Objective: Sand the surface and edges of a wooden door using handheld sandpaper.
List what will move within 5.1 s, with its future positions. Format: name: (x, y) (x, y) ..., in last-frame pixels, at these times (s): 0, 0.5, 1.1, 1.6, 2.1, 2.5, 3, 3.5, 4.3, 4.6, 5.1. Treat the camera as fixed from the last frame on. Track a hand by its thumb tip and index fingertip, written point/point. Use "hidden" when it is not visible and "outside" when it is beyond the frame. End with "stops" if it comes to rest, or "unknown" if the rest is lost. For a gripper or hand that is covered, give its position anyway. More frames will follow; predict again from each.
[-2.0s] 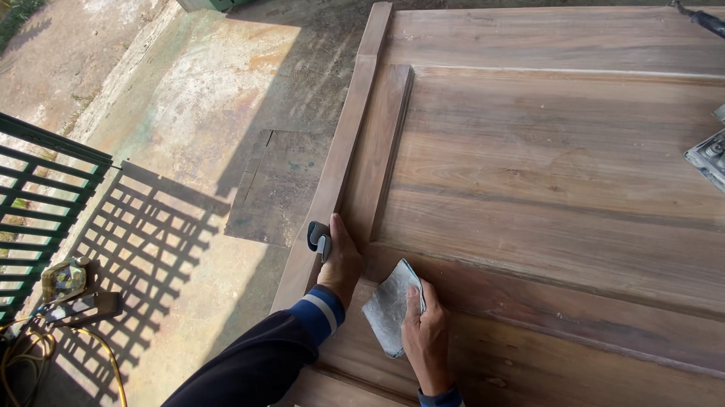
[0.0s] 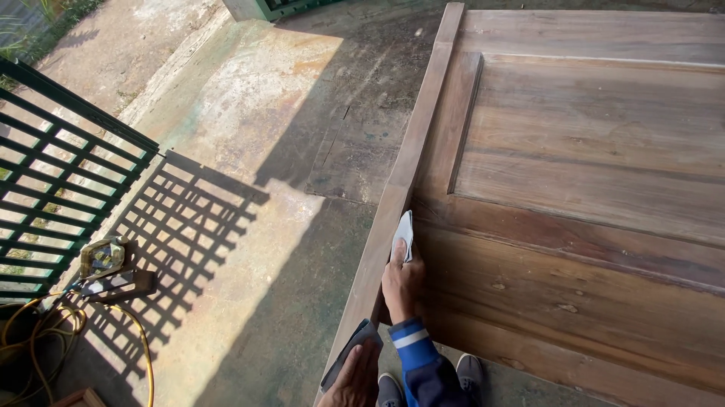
folded dark and pale blue sandpaper: (351, 350) (355, 356) (345, 388) (352, 326) (364, 326) (362, 330) (354, 364) outside (317, 332) (310, 332) (310, 323)
folded light gray sandpaper: (403, 236) (408, 233) (398, 263) (478, 326) (504, 284) (501, 280) (502, 282) (441, 351) (326, 397) outside outside
left hand: (368, 382)/(372, 355) (371, 386)/(377, 360) outside/(361, 380) (358, 373)/(360, 342) (375, 358)/(378, 324) (376, 360)/(373, 330) (368, 401)/(362, 370) outside (301, 373)/(333, 334) (304, 357)/(324, 331) (301, 347)/(316, 320)
right hand: (400, 242)/(398, 251) (408, 241)/(404, 257) (392, 269)/(391, 270) (476, 323)/(471, 320) (504, 308)/(502, 279) (501, 307)/(497, 279) (502, 308)/(497, 281) (437, 361)/(436, 344) (325, 401)/(331, 376) outside outside/(307, 398)

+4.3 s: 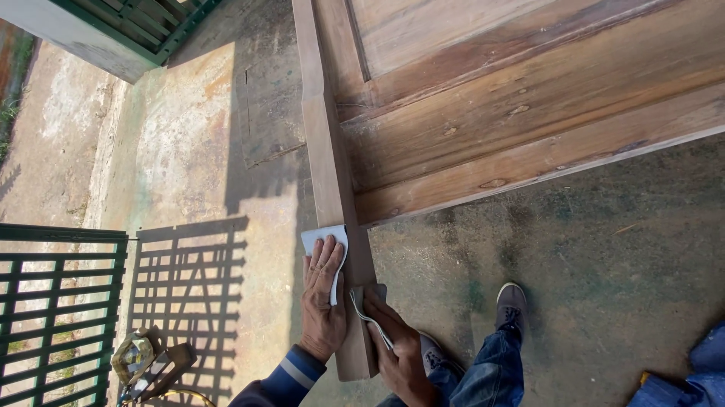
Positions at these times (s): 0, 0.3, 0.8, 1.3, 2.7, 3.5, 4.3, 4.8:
folded dark and pale blue sandpaper: (327, 251) (320, 253) (316, 245) (334, 225) (369, 338) (370, 316) (353, 301) (338, 294)
folded light gray sandpaper: (368, 310) (364, 339) (354, 331) (375, 334) (442, 329) (447, 327) (439, 326) (365, 344)
left hand: (332, 296)/(341, 243) (326, 278)/(332, 245) (319, 270)/(320, 240) (349, 257)/(360, 227) (358, 375)/(354, 371) (367, 329)/(352, 328) (349, 330)/(356, 331) (332, 325)/(341, 320)
right hand: (370, 314)/(364, 290) (367, 352)/(362, 331) (359, 343)/(353, 320) (377, 347)/(368, 329) (447, 335)/(443, 320) (453, 333)/(449, 320) (446, 333)/(443, 319) (365, 357)/(362, 339)

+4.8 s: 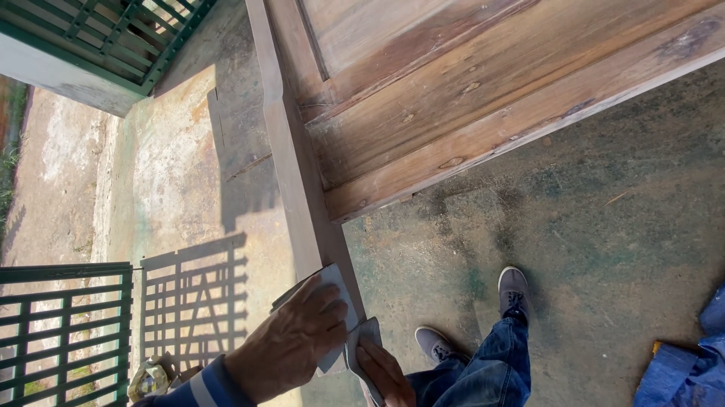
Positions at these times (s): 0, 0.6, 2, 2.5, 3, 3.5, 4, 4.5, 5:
folded dark and pale blue sandpaper: (326, 303) (331, 237) (325, 229) (327, 251) (345, 327) (361, 326) (368, 310) (345, 236) (354, 234)
folded light gray sandpaper: (364, 350) (368, 329) (374, 312) (392, 319) (427, 313) (425, 314) (430, 313) (398, 302) (400, 271)
left hand: (324, 336)/(333, 330) (321, 283)/(343, 238) (333, 258)/(338, 250) (336, 292)/(337, 285) (347, 359)/(344, 351) (369, 341)/(364, 341) (389, 339)/(368, 345) (353, 269)/(364, 239) (365, 266)/(360, 228)
right hand: (365, 364)/(360, 345) (372, 346)/(365, 324) (382, 328)/(374, 311) (400, 332)/(394, 315) (428, 318)/(423, 303) (429, 318)/(423, 303) (434, 314)/(431, 301) (403, 301)/(396, 281) (396, 257)/(383, 233)

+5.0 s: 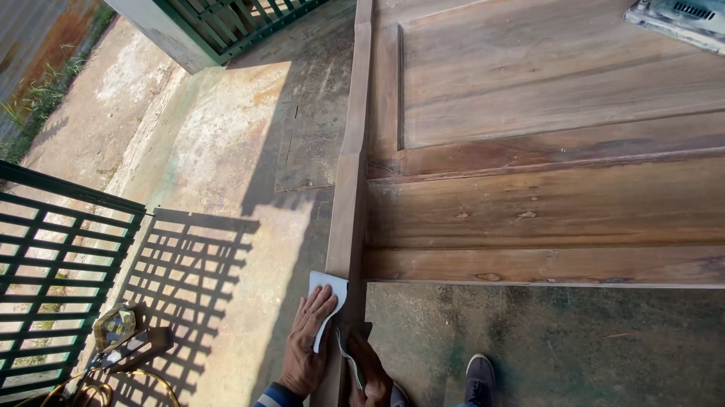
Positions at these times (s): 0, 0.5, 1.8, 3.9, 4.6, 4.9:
folded dark and pale blue sandpaper: (327, 300) (317, 327) (354, 223) hidden (321, 265) (327, 261)
folded light gray sandpaper: (353, 345) (343, 288) (418, 150) (382, 76) (363, 178) (371, 182)
left hand: (326, 331)/(334, 298) (322, 347)/(323, 320) (367, 247)/(362, 225) unknown
right hand: (355, 331)/(353, 306) (343, 291)/(345, 279) (419, 154)/(417, 149) (372, 73)/(377, 81) (358, 183)/(366, 181) (363, 194)/(368, 195)

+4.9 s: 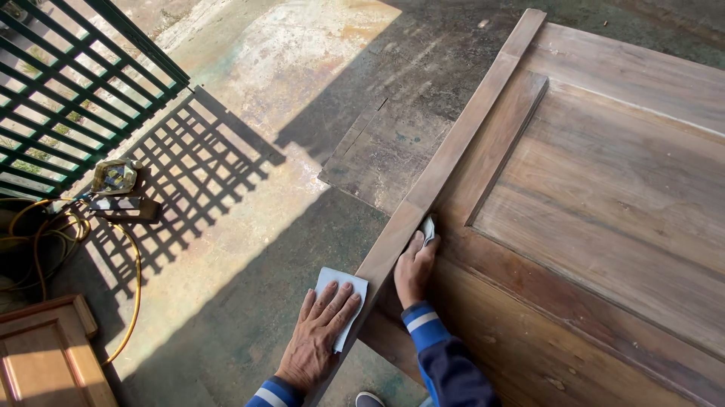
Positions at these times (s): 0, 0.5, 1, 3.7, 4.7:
folded dark and pale blue sandpaper: (340, 301) (337, 303) (343, 299) (329, 266) (311, 323)
folded light gray sandpaper: (427, 230) (427, 224) (415, 253) (503, 80) (396, 239)
left hand: (346, 333)/(357, 292) (349, 334)/(354, 292) (349, 332)/(358, 293) (352, 286)/(354, 265) (321, 353)/(328, 314)
right hand: (412, 240)/(415, 238) (417, 229)/(418, 225) (407, 256)/(408, 248) (497, 77)/(501, 80) (385, 247)/(390, 251)

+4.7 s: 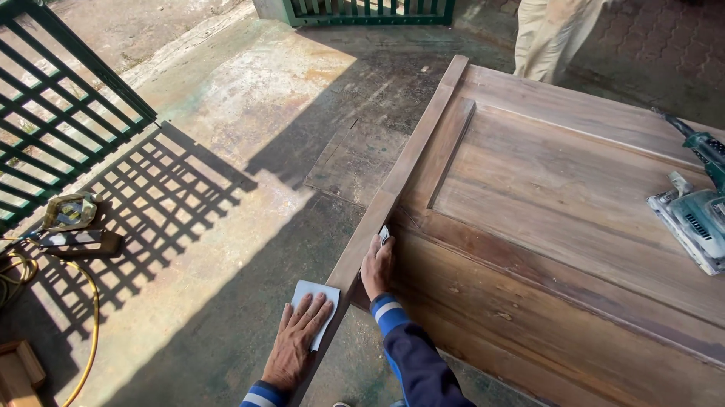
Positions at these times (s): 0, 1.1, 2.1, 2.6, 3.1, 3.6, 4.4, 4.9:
folded dark and pale blue sandpaper: (315, 309) (379, 213) (377, 217) (391, 194) (395, 190) (399, 184) (372, 248) (364, 266)
folded light gray sandpaper: (383, 235) (466, 223) (466, 223) (466, 227) (471, 227) stops
left hand: (326, 336)/(331, 299) (381, 238)/(385, 219) (379, 241)/(382, 221) (386, 221)/(378, 213) (388, 214)/(389, 202) (401, 223)/(394, 213) (373, 275)/(372, 257) (366, 297)/(364, 279)
right hand: (375, 242)/(377, 247) (445, 227)/(452, 229) (445, 233)/(453, 230) (447, 235)/(455, 233) (451, 235)/(459, 232) stops

